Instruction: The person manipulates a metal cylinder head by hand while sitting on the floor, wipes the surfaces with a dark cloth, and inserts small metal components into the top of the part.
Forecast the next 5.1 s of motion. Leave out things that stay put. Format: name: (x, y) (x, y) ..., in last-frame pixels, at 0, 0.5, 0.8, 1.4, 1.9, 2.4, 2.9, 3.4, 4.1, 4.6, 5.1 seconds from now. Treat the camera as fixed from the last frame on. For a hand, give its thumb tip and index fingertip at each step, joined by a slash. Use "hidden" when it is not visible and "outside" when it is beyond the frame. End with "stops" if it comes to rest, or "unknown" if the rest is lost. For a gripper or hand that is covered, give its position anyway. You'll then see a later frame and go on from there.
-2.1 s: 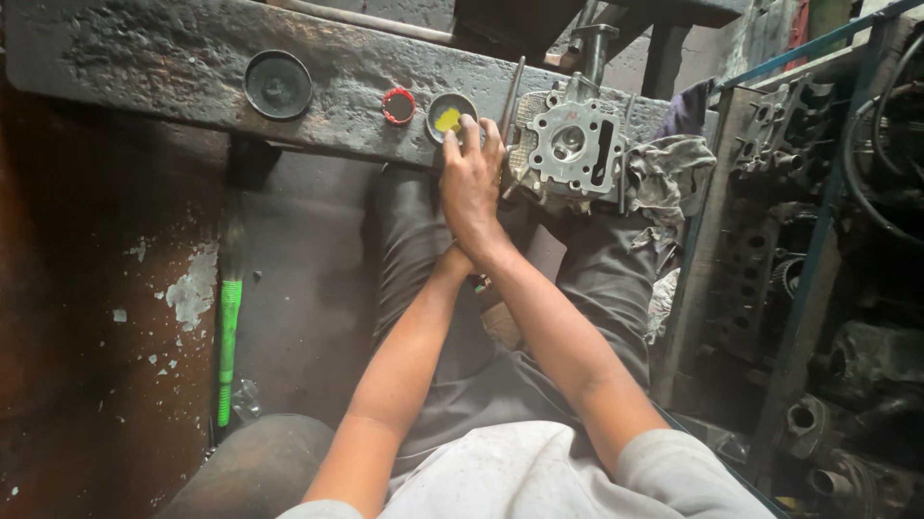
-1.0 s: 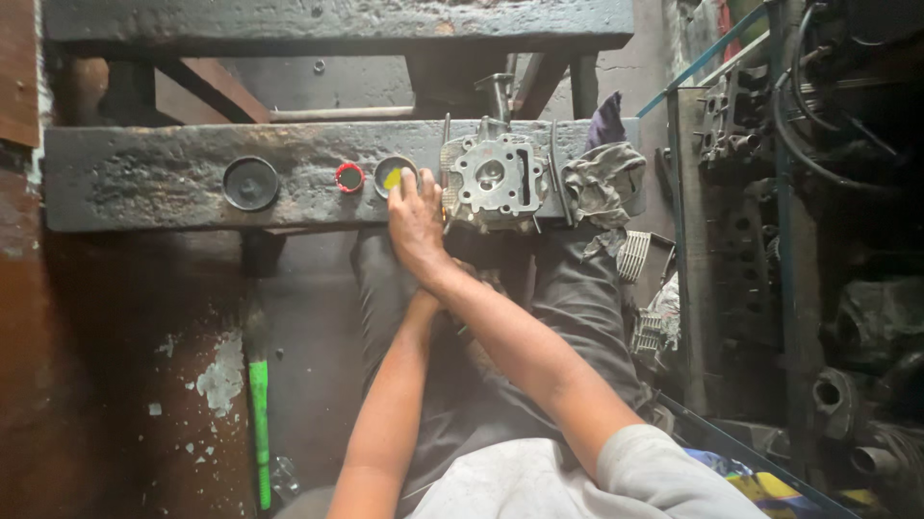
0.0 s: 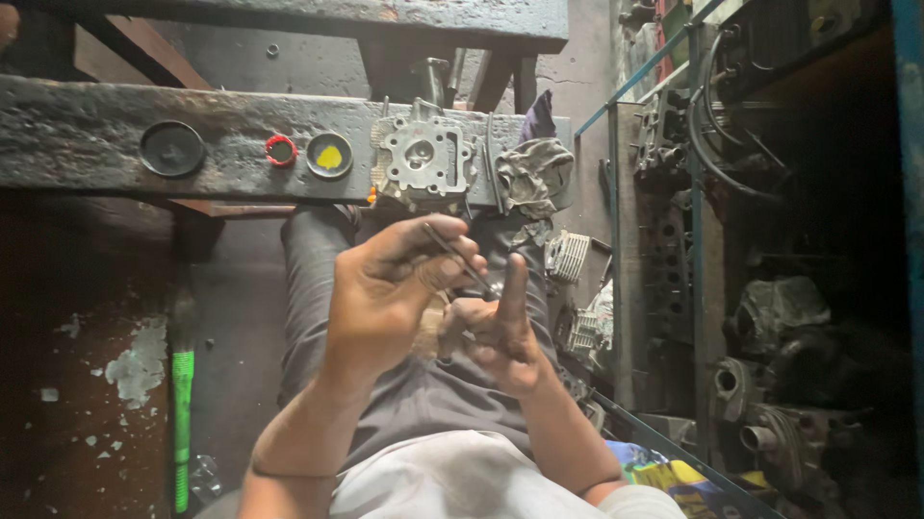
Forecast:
small steel engine valve: (462, 262) (495, 292) (488, 291) (483, 288) (483, 276) (481, 275) (484, 276) (485, 278) (475, 269) stops
left hand: (456, 262)/(459, 230) (489, 291)/(491, 280) (475, 285)/(479, 279) (479, 283)/(482, 274) (472, 270)/(480, 261) (470, 266)/(476, 260) (471, 272)/(480, 263) (469, 272)/(486, 259) (464, 266)/(473, 252) (463, 260)/(465, 248) (477, 269)/(471, 253)
right hand: (476, 351)/(524, 259) (478, 361)/(551, 300) (499, 358)/(533, 285) (476, 340)/(533, 279) (483, 334)/(494, 302) (489, 304)/(531, 258) (484, 298)/(538, 275) (485, 300)/(521, 284) (484, 311)/(519, 282) (465, 301)/(478, 246) (471, 301)/(529, 275)

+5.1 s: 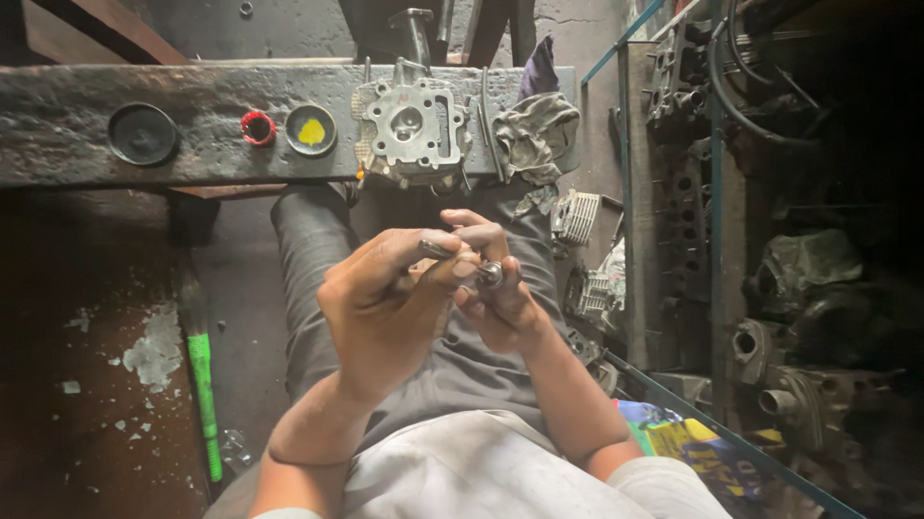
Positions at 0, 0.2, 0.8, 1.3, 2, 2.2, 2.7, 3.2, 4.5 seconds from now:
small steel engine valve: (462, 261) (466, 258) (401, 242) (425, 245) (420, 243) hidden hidden hidden (385, 255)
left hand: (462, 263)/(454, 246) (462, 260)/(454, 241) (400, 238)/(392, 229) (428, 242)/(421, 240) (422, 237)/(417, 235) (417, 236)/(417, 235) (425, 234)/(415, 228) (429, 236)/(423, 234) (375, 249)/(373, 229)
right hand: (461, 292)/(520, 269) (469, 289)/(512, 226) (489, 224)/(473, 161) (492, 215)/(462, 165) (483, 236)/(458, 184) (395, 258)/(358, 205) (297, 187)/(259, 125) (300, 180)/(270, 130) (485, 346)/(439, 245)

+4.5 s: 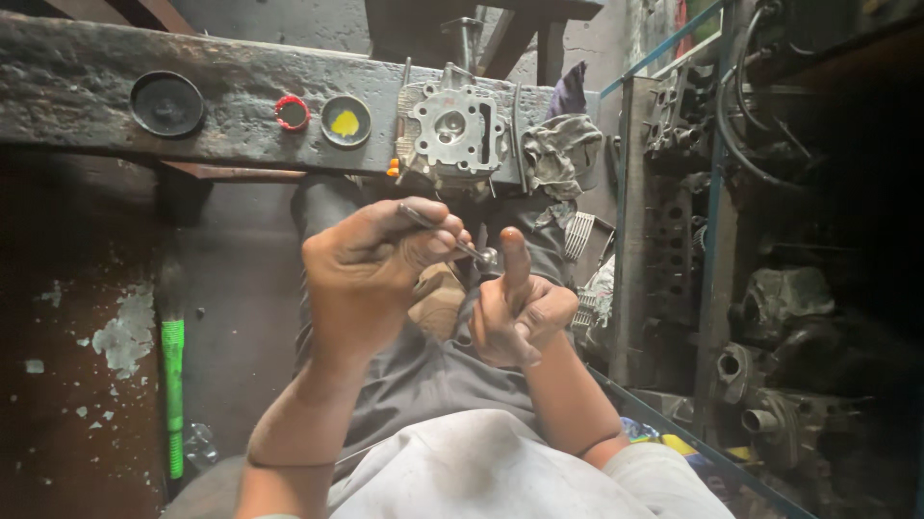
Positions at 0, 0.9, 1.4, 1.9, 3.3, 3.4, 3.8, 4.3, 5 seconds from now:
small steel engine valve: (450, 236) (472, 206) (467, 195) (444, 196) (468, 195) (485, 197) (463, 134) (453, 129) (446, 138)
left hand: (443, 229)/(440, 210) (476, 197)/(472, 182) (472, 185)/(475, 178) (446, 187)/(445, 171) (464, 207)/(458, 198) (472, 215)/(473, 203) (432, 212)/(423, 215) (428, 188)/(425, 179) (427, 184)/(432, 171)
right hand: (527, 335)/(504, 232) (543, 301)/(514, 202) (545, 289)/(514, 199) (560, 103)/(593, 66) (497, 212)/(487, 180) (499, 210)/(501, 174) (476, 127)/(497, 107) (461, 125)/(472, 106) (460, 169)/(451, 121)

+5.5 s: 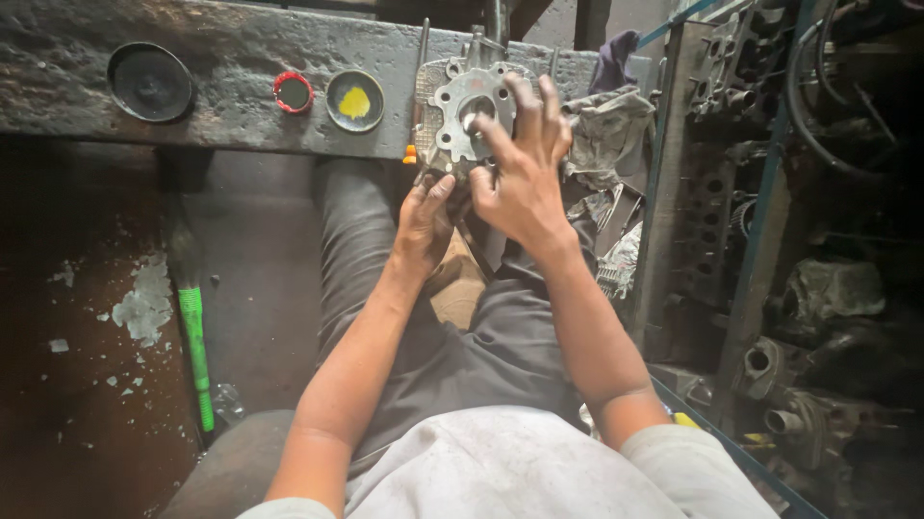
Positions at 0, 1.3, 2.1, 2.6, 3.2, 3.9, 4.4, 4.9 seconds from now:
left hand: (451, 180)/(455, 158) (467, 207)/(469, 221) (490, 185)/(471, 117) (471, 178)/(471, 121) (475, 184)/(469, 146) (484, 183)/(460, 100) (484, 180)/(448, 101) (484, 180)/(438, 106)
right hand: (481, 173)/(479, 115) (464, 236)/(465, 229) (445, 179)/(451, 167) (445, 177)/(456, 164) (453, 170)/(451, 170) (456, 194)/(443, 176) (458, 196)/(449, 179) (445, 191)/(453, 180)

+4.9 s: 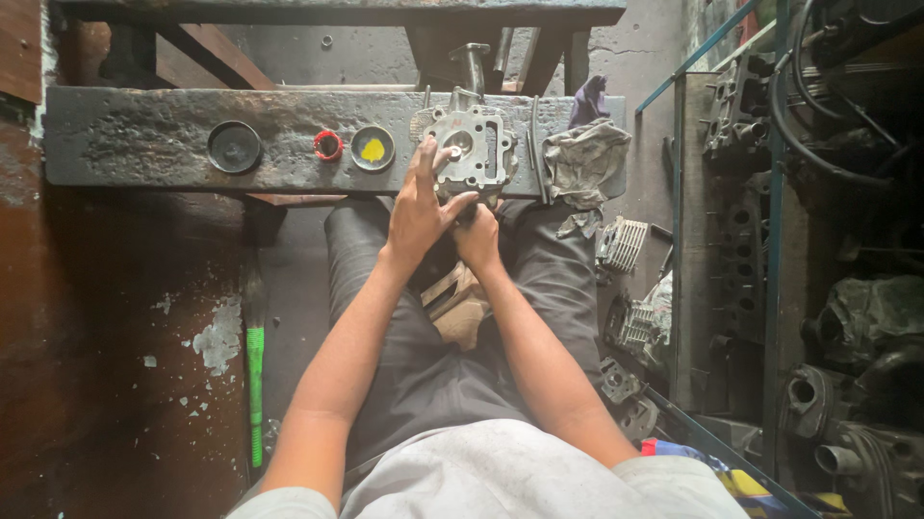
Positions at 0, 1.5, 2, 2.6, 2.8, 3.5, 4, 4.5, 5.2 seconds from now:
small steel engine valve: (455, 151) (463, 153) (457, 158) (472, 163) (461, 170) (475, 170) (469, 168) stops
left hand: (473, 198)/(426, 139) (449, 218)/(456, 214) (442, 205)/(460, 213) (450, 239)/(473, 243) (446, 224)/(465, 229) (453, 239)/(473, 241) (448, 232)/(467, 235) (445, 214)/(464, 219) (452, 220)/(466, 223)
right hand: (453, 218)/(460, 209) (471, 221)/(470, 217) (458, 242)/(459, 237) (480, 224)/(480, 223) (465, 245)/(465, 242) (484, 223)/(483, 223) (478, 229)/(477, 230) (467, 241)/(466, 242) (468, 237)/(467, 240)

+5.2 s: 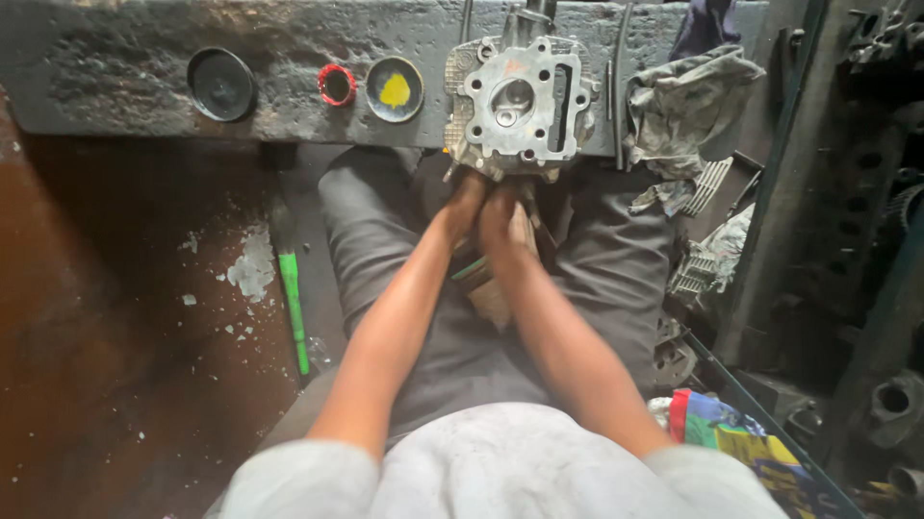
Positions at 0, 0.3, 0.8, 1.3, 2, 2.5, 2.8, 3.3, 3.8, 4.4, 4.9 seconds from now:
small steel engine valve: (507, 115) (512, 119) (509, 115) (503, 115) (511, 102) (518, 101) (495, 108) (496, 109) (486, 115) stops
left hand: (486, 177)/(503, 177) (483, 201)/(507, 199) (485, 193)/(507, 190) (492, 185)/(504, 188) (480, 190)/(501, 189) (484, 192)/(501, 189) (484, 227)/(477, 208) (575, 219)/(556, 158) (566, 217)/(530, 142) (527, 200)/(490, 128) (534, 201)/(486, 112)
right hand: (504, 189)/(503, 189) (520, 171)/(517, 172) (517, 170)/(514, 172) (503, 190)/(501, 192) (518, 167)/(513, 172) (531, 158)/(519, 162) (552, 171)/(530, 168) (542, 186)/(531, 196) (487, 192)/(491, 195) (508, 188)/(508, 198) (504, 194)/(504, 195)

